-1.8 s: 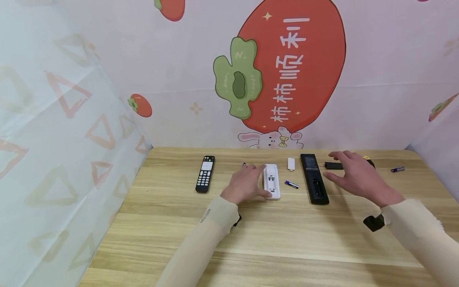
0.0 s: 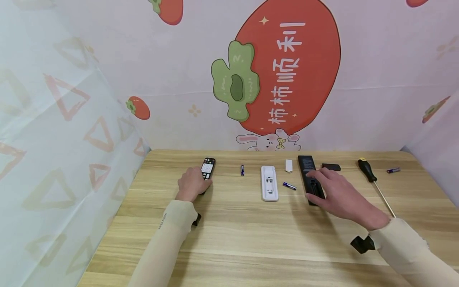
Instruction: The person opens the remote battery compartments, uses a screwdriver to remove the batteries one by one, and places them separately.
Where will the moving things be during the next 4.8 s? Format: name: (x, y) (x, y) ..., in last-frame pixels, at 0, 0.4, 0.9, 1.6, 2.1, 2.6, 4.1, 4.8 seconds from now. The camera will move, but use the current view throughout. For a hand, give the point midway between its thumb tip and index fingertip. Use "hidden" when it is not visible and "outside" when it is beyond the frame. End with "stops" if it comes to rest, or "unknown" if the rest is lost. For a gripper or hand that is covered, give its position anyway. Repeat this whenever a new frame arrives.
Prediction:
small black remote with white buttons: (206, 174) (214, 173) (229, 177) (252, 185) (261, 194) (264, 212) (263, 214) (268, 217)
left hand: (202, 180) (209, 180) (224, 183) (245, 191) (253, 198) (257, 215) (243, 194) (242, 192)
right hand: (305, 187) (303, 188) (302, 189) (296, 191) (293, 190) (293, 191) (273, 215) (279, 220)

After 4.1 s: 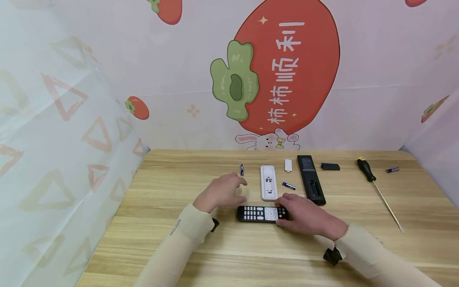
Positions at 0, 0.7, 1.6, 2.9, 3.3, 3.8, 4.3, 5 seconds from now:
small black remote with white buttons: (263, 214) (267, 216) (267, 221) (264, 222) (264, 222) (264, 221) (266, 221) (250, 193)
left hand: (243, 194) (242, 192) (245, 193) (251, 200) (255, 208) (260, 225) (260, 225) (244, 199)
right hand: (273, 214) (279, 219) (278, 224) (274, 225) (274, 222) (275, 221) (274, 218) (280, 206)

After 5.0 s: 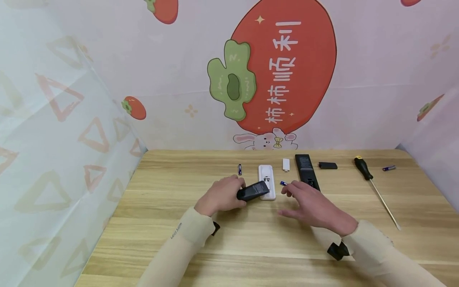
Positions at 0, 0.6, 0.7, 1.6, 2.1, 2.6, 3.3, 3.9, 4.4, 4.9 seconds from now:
small black remote with white buttons: (248, 193) (244, 184) (244, 184) (247, 186) stops
left hand: (242, 198) (240, 188) (241, 187) (244, 187) (248, 188) (249, 189) (248, 188) (245, 193) stops
right hand: (278, 206) (281, 208) (282, 207) (291, 192) (289, 192) (286, 193) (277, 192) (265, 191) (252, 195) (245, 196)

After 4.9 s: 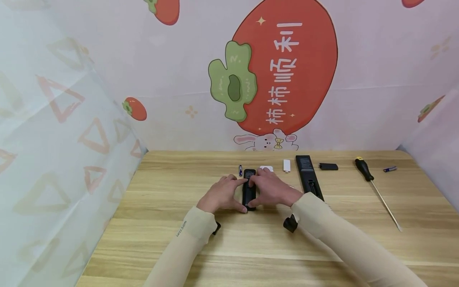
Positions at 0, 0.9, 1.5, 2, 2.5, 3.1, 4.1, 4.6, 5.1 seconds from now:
black battery cover: (249, 198) (249, 198) (250, 197) (255, 194) (270, 196) (282, 201) (283, 205) stops
right hand: (246, 198) (245, 197) (247, 188) (253, 186) (268, 189) (279, 193) (281, 194) (286, 191) (294, 185)

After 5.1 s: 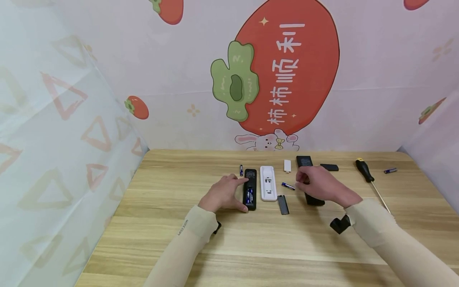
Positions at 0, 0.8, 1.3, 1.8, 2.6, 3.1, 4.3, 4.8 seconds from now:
right hand: (295, 185) (312, 175) (323, 172) (333, 170) (353, 167) (363, 163) unknown

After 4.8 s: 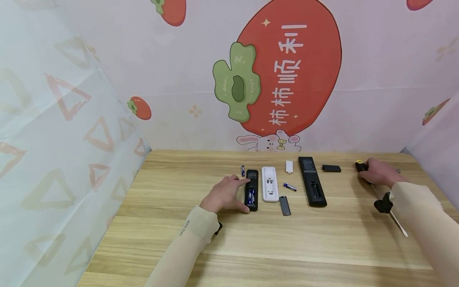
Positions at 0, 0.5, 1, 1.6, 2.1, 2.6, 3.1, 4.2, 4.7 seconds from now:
screwdriver with black and yellow handle: hidden (367, 176) (364, 165) (355, 159) (347, 156) (341, 153) (328, 153) (307, 155) (298, 161)

